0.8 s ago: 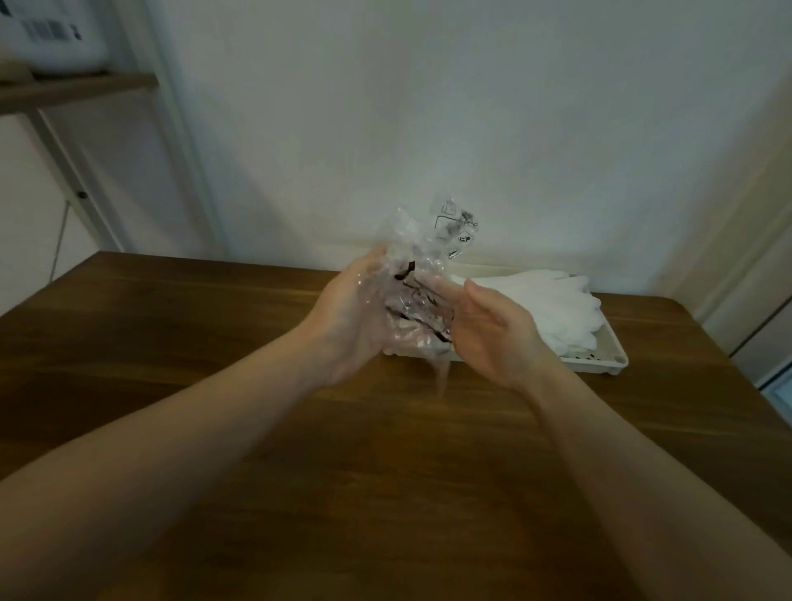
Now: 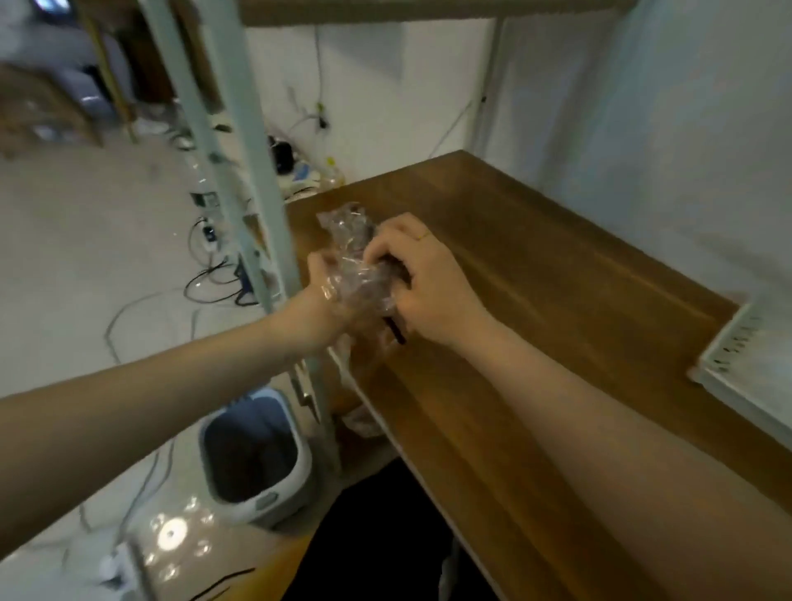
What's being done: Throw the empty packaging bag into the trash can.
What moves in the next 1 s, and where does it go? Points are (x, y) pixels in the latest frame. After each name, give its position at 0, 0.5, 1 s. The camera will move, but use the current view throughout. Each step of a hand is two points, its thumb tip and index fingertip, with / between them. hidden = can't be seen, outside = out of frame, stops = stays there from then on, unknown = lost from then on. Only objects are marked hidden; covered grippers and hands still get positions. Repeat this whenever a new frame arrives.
clear plastic packaging bag: (361, 270) (203, 339) (239, 421)
dark gray trash can lid: (250, 449) (250, 449) (231, 390)
left hand: (393, 295)/(377, 286) (200, 354)/(223, 321) (235, 423)/(217, 416)
right hand: (384, 279)/(364, 269) (231, 336)/(213, 332) (246, 391)/(239, 401)

